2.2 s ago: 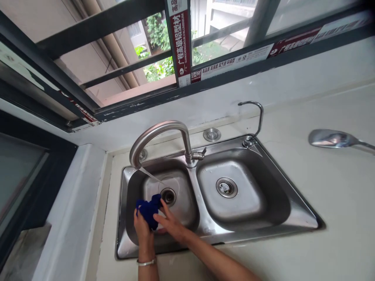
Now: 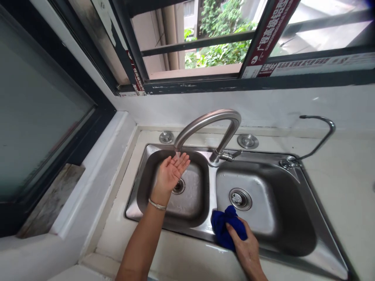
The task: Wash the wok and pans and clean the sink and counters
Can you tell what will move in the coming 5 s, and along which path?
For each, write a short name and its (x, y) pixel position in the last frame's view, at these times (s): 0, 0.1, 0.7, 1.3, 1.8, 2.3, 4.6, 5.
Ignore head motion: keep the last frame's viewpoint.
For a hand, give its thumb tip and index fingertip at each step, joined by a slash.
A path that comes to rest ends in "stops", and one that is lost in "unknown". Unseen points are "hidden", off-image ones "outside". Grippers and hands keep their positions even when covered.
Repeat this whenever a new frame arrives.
blue cloth: (227, 227) (227, 227) (227, 227) (232, 233) (232, 235) (228, 234) outside outside
left hand: (172, 157)/(179, 154) (172, 160)/(176, 155) (170, 161)/(177, 157) (177, 183)/(178, 183) (185, 186)/(183, 187) (185, 182)/(184, 183) unknown
right hand: (228, 223)/(233, 218) (228, 223)/(233, 218) (228, 222)/(233, 218) (228, 223)/(235, 221) (229, 224)/(235, 223) (227, 226)/(232, 222) (233, 150)/(232, 152) (233, 151)/(232, 154)

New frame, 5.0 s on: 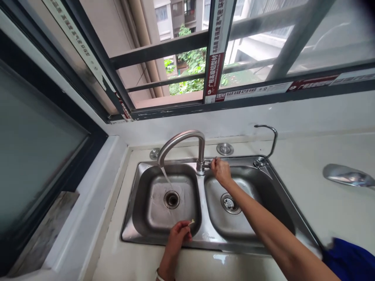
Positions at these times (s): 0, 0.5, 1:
small pale food scrap: (191, 222) (198, 224) (204, 228)
left hand: (191, 228)/(190, 225) (198, 229)/(196, 226) (206, 235)/(203, 230)

